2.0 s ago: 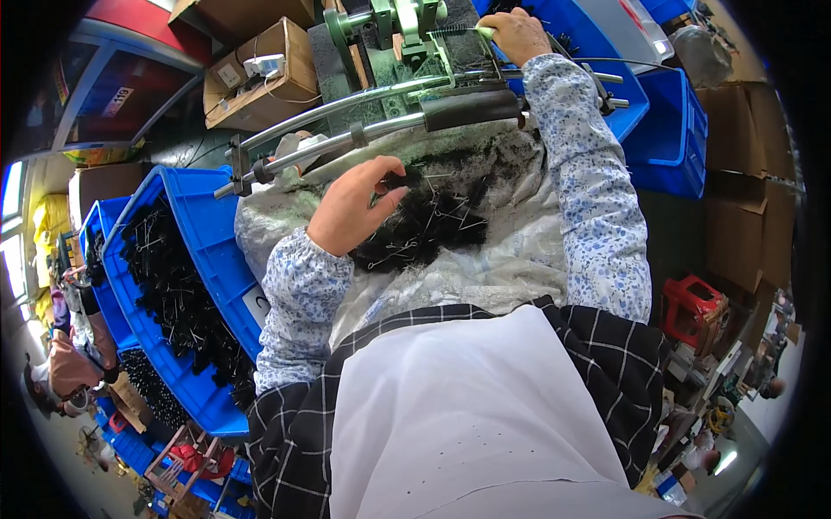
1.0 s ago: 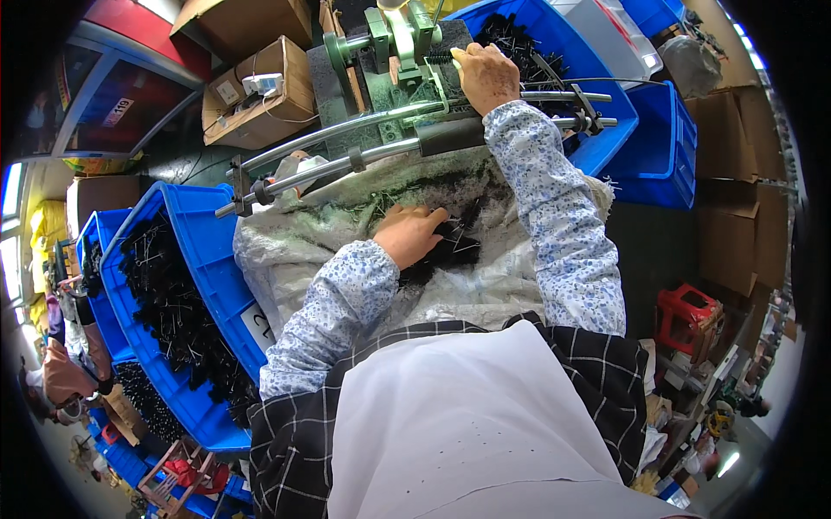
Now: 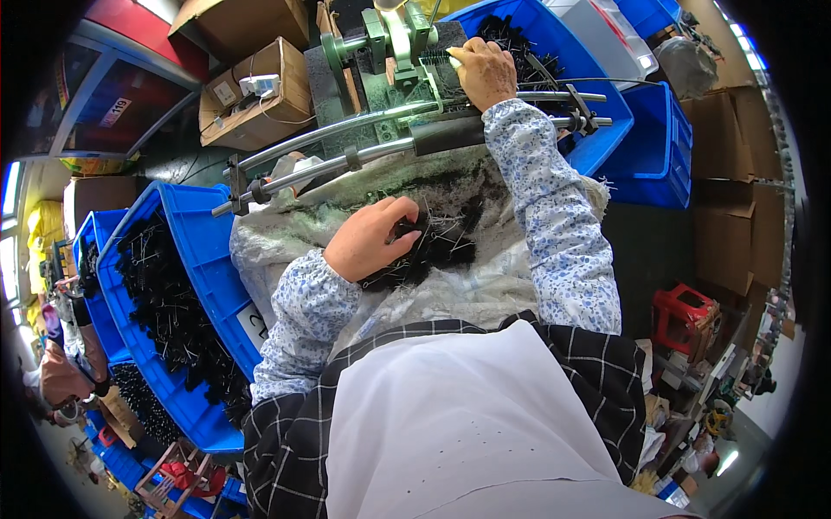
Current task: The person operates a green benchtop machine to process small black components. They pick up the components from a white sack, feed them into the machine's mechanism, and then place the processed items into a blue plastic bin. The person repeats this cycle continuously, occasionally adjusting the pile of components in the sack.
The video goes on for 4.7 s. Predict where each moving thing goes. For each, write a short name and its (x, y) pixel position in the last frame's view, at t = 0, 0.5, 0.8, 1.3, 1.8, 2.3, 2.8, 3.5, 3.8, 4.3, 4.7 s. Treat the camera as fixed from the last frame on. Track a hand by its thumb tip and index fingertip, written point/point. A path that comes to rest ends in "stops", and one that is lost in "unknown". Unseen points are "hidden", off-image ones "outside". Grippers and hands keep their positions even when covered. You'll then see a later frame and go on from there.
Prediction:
small black wire brush: (404, 228) (409, 227) (393, 219) (380, 211) (401, 198) (438, 65) (427, 60) (421, 59) (399, 64) (450, 55) hidden
small black wire brush: hidden hidden hidden hidden hidden hidden hidden (398, 201) (415, 206) (398, 191) (414, 156)
sliding machine carriage with black grip: (451, 134) (451, 134) (442, 137) (434, 137) (453, 134) (453, 134) (453, 134) (431, 139) (403, 145) (454, 134) (454, 134)
left hand: (415, 238)/(411, 219) (418, 237)/(415, 216) (401, 232)/(396, 210) (384, 218)/(384, 200) (403, 206)/(405, 188) (407, 228)/(412, 210) (401, 252)/(420, 227) (393, 214)/(403, 194) (401, 215)/(416, 195) (393, 202)/(403, 185) (405, 176)/(407, 154)
right hand: (458, 62)/(451, 50) (453, 66)/(451, 49) (452, 70)/(454, 55) (446, 70)/(448, 58) (515, 43)/(521, 36) (456, 76)/(450, 67) (446, 62)/(438, 53) (442, 71)/(446, 58) (421, 71)/(426, 66) (476, 49)/(479, 48) (425, 163)/(423, 150)

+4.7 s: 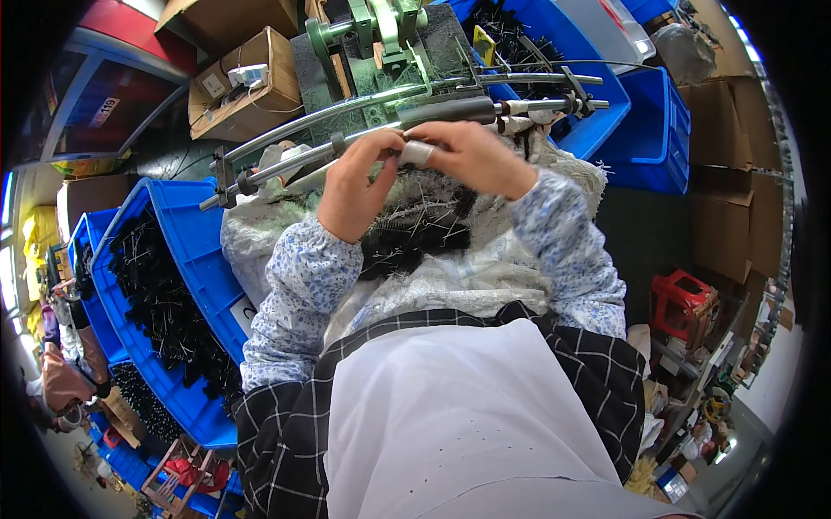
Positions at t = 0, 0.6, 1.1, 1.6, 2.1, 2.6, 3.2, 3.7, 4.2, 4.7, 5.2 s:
small black wire brush: (403, 140) (419, 42) (425, 42) (386, 49) (440, 38) hidden hidden hidden hidden hidden hidden
small black wire brush: hidden hidden (388, 198) (394, 187) (384, 179) (393, 147) (420, 44) (433, 40) (401, 45) (483, 22) hidden
small black wire brush: hidden hidden hidden hidden hidden hidden (363, 239) (355, 196) (359, 185) (377, 172) (412, 59)
sliding machine carriage with black grip: (447, 113) (447, 113) (447, 113) (383, 132) (445, 117) (445, 117) (445, 117) (445, 117) (406, 126) (448, 116) (448, 116)
left hand: (394, 161)/(395, 139) (397, 239)/(408, 220) (387, 209)/(396, 189) (391, 203)/(398, 180) (386, 190)/(388, 172) (395, 171)/(389, 147) (364, 247)/(367, 235) (360, 209)/(361, 188) (358, 196)/(363, 177) (363, 183)/(365, 166) (354, 202)/(338, 156)
right hand: (414, 148)/(412, 134) (439, 46)/(435, 35) (445, 48)/(450, 29) (407, 54)/(412, 49) (467, 32)/(467, 32) (410, 152)/(398, 140) (441, 42)/(432, 33) (452, 55)/(458, 34) (423, 56)/(426, 38) (503, 24)/(499, 20) (427, 80)/(422, 66)

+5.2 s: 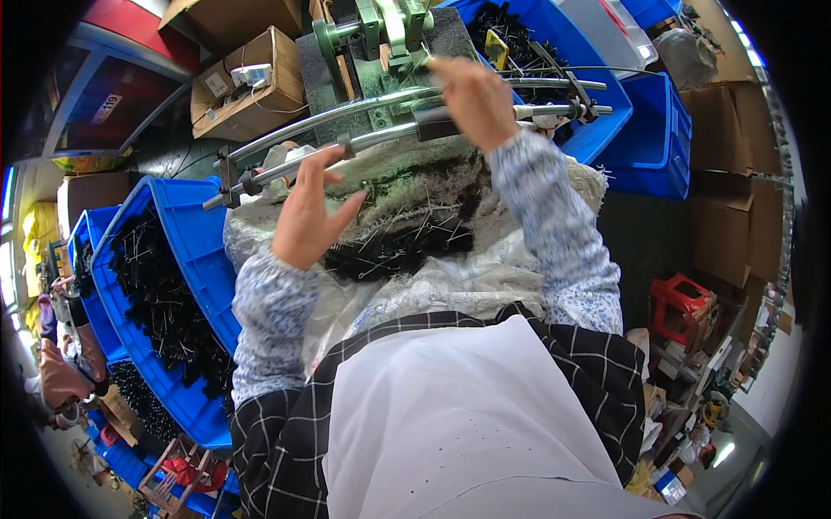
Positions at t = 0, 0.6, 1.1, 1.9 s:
small black wire brush: (418, 62) (429, 46) stops
small black wire brush: hidden hidden (332, 247) (340, 202)
left hand: (359, 204)/(344, 158) (345, 259)/(337, 237) (335, 258)/(335, 230) (328, 217)/(328, 194)
right hand: (433, 84)/(428, 69) (452, 48)/(441, 39) (450, 51)/(453, 29) (452, 55)/(453, 39)

